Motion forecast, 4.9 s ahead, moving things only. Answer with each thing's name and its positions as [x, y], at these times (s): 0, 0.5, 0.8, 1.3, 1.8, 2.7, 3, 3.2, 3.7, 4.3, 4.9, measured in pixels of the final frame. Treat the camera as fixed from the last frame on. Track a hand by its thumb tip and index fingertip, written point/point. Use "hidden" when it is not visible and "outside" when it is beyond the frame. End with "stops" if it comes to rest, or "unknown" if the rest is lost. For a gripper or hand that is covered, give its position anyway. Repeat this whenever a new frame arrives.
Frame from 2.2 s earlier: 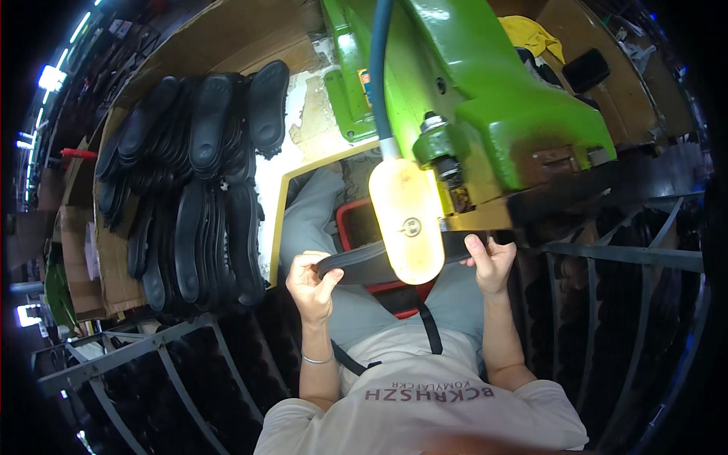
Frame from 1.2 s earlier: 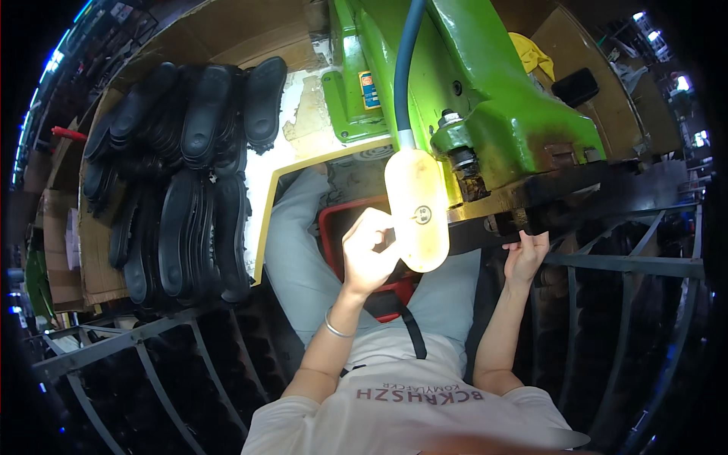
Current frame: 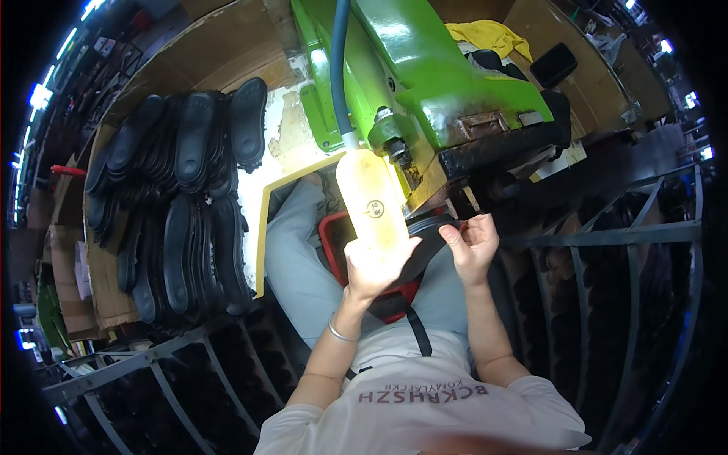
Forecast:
black rubber shoe sole: [421, 245] [384, 263] [427, 255] [597, 116] [559, 110] stops
black rubber shoe sole: [248, 122] [248, 122] [248, 122] [248, 122] [250, 117] [445, 268] [433, 269] [446, 268] [433, 243] [455, 226] [376, 278]
left hand: [410, 241]/[400, 233] [374, 260]/[366, 258] [423, 250]/[416, 245] [344, 225]/[340, 214] [271, 141]/[242, 136] [446, 258]/[444, 251] [432, 229]/[424, 237] [413, 238]/[409, 238] [364, 252]/[358, 238] [402, 235]/[399, 222] [352, 296]/[350, 286]
right hand: [440, 229]/[457, 216] [402, 242]/[415, 226] [408, 287]/[415, 269] [568, 149]/[577, 135] [520, 189]/[533, 176] [426, 321]/[424, 291] [421, 327]/[411, 296] [460, 308]/[460, 274] [481, 227]/[484, 204] [514, 204]/[522, 185] [431, 229]/[439, 200]

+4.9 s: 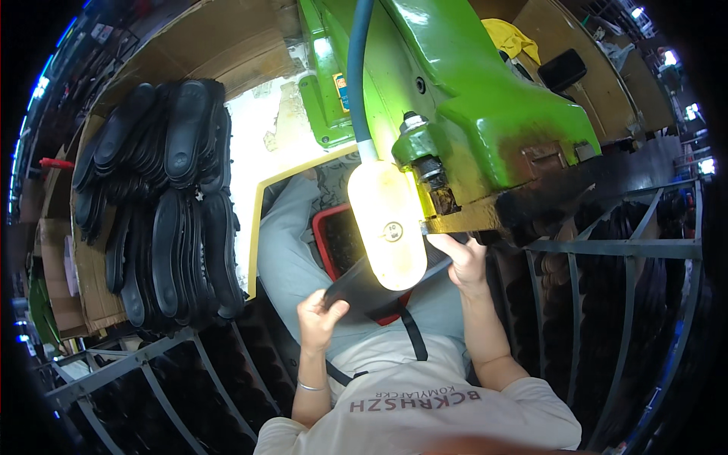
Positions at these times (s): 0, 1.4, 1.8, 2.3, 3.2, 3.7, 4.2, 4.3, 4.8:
black rubber shoe sole: [375, 284] [410, 285] [429, 273] [470, 244] [448, 263] [453, 250] [355, 274] [366, 281] [408, 272]
left hand: [349, 301]/[346, 290] [382, 264]/[378, 260] [412, 244]/[403, 236] [411, 244]/[407, 235] [419, 237]/[407, 227] [401, 252]/[393, 233] [313, 277]/[303, 272] [330, 292]/[317, 290] [381, 285]/[372, 257]
right hand: [435, 235]/[444, 206] [416, 240]/[426, 215] [424, 314]/[425, 292] [522, 226]/[522, 209] [484, 282]/[489, 270] [519, 213]/[519, 197] [424, 236]/[435, 209] [408, 241]/[423, 209] [455, 261]/[453, 253]

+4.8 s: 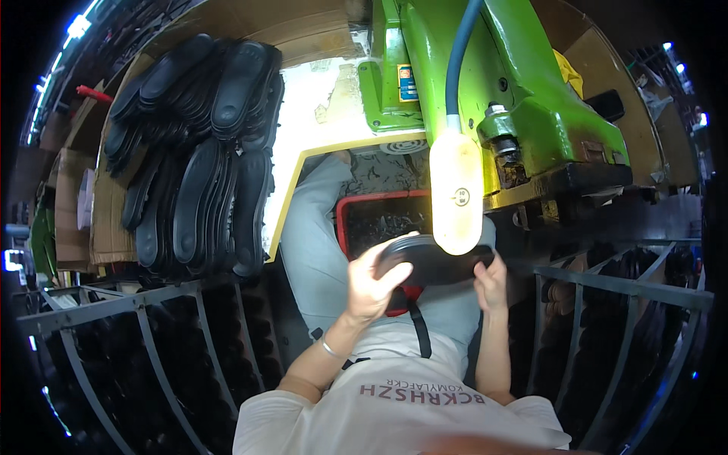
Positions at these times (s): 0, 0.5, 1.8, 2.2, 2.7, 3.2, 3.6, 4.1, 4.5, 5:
black rubber shoe sole: [435, 262] [458, 269] [454, 228] [419, 245] [573, 138] hidden hidden hidden hidden hidden
black rubber shoe sole: [197, 201] [197, 201] [197, 201] [197, 201] [197, 201] [197, 201] [198, 195] [404, 283] [457, 271] [483, 259]
left hand: [407, 269]/[403, 242] [470, 230]/[461, 234] [376, 238]/[370, 226] [328, 232]/[324, 221] [235, 233]/[218, 222] [216, 237]/[187, 231] [209, 225]/[180, 224] [386, 308]/[367, 243] [469, 237]/[454, 249] [439, 241]/[432, 226]
right hand: [476, 263]/[475, 256] [433, 318]/[420, 314] [505, 231]/[510, 216] [471, 252]/[471, 239] [570, 183]/[588, 174] [526, 157]/[535, 146] [443, 235]/[443, 229] [445, 278]/[435, 258] [423, 322]/[426, 293] [520, 280]/[529, 254]

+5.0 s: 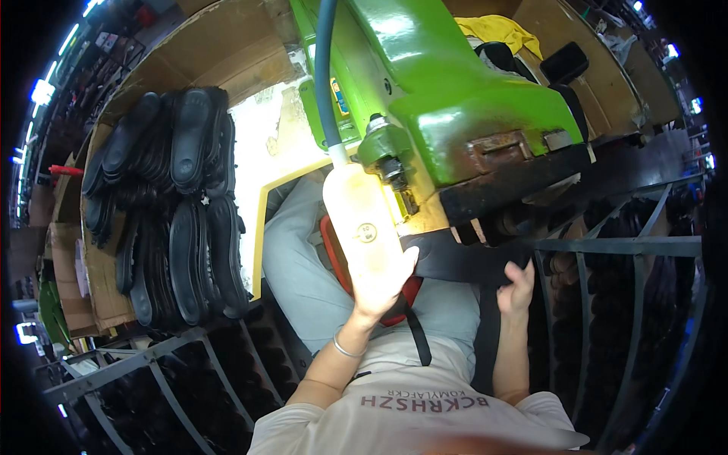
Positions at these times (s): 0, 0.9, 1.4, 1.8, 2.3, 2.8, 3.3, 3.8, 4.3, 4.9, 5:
black rubber shoe sole: [461, 258] [422, 269] [404, 283] [419, 276] [434, 278] [396, 293] [434, 281] [450, 249] [449, 251] [380, 292] [410, 283]
left hand: [408, 250]/[398, 237] [407, 270]/[401, 256] [391, 269]/[387, 265] [403, 254]/[397, 247] [427, 257]/[418, 248] [375, 268]/[372, 267] [407, 255]/[402, 242] [388, 252]/[388, 235] [405, 248]/[398, 235] [354, 303]/[342, 298] [394, 317]/[379, 316]
right hand: [508, 269]/[513, 239] [445, 220]/[452, 208] [419, 234]/[429, 219] [405, 329]/[405, 307] [463, 232]/[468, 221] [401, 241]/[410, 220] [443, 328]/[446, 305] [519, 223]/[522, 204] [523, 186]/[519, 171] [417, 234]/[423, 216] [410, 234]/[419, 213]

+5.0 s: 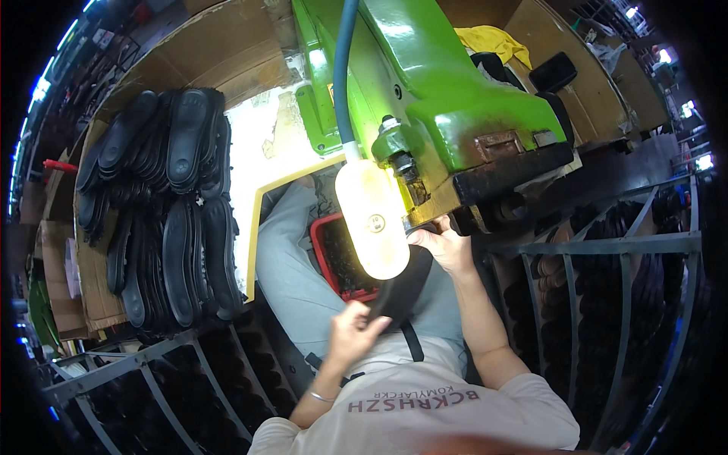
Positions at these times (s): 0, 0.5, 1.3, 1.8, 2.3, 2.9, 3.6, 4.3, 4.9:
black rubber shoe sole: [404, 282] [441, 255] [405, 288] [526, 87] [492, 67] stops
black rubber shoe sole: [180, 262] [180, 262] [180, 262] [180, 262] [179, 265] [426, 287] [452, 263] [387, 293] [442, 280]
left hand: [387, 318]/[372, 316] [388, 283]/[384, 272] [321, 312]/[311, 304] [199, 289]/[179, 289] [183, 324]/[170, 313] [419, 269]/[407, 248] [409, 252]/[401, 237] [369, 310]/[366, 294] [398, 259]/[392, 244]
right hand: [405, 234]/[412, 215] [477, 236]/[479, 223] [432, 246]/[430, 232] [517, 106]/[541, 95] [429, 189]/[428, 187] [425, 325]/[425, 290] [501, 252]/[509, 227] [410, 242]/[415, 215] [479, 308]/[479, 290]

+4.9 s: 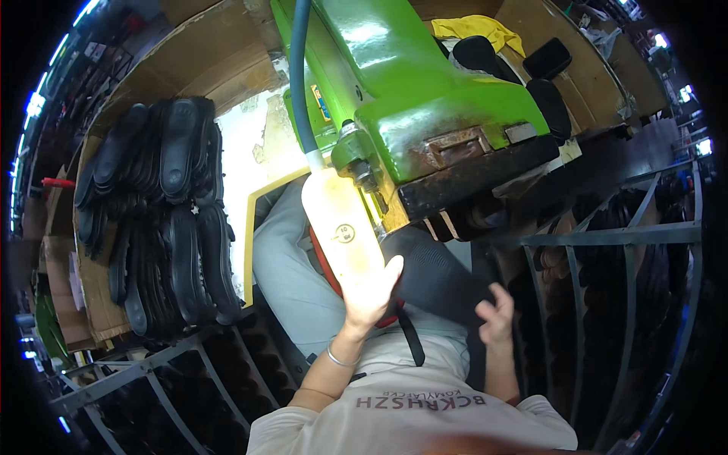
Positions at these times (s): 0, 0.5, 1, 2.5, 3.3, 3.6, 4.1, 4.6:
black rubber shoe sole: [438, 279] [465, 250] [420, 260] [427, 246] [445, 269] [511, 77] [559, 106] [583, 143]
black rubber shoe sole: [185, 265] [185, 265] [185, 265] [185, 265] [185, 265] [185, 265] [177, 260] [244, 275]
left hand: [391, 259]/[385, 245] [411, 240]/[403, 248] [355, 268]/[343, 249] [367, 248]/[349, 233] [321, 270]/[314, 254] [206, 284]/[182, 283] [201, 297]/[176, 305] [223, 314]/[190, 277]
right hand: [478, 305]/[477, 287] [532, 201]/[531, 188] [474, 191]/[469, 172] [494, 228]/[499, 213] [474, 238]/[475, 215] [542, 123]/[568, 106] [566, 124]/[585, 129] [588, 184]/[598, 185]

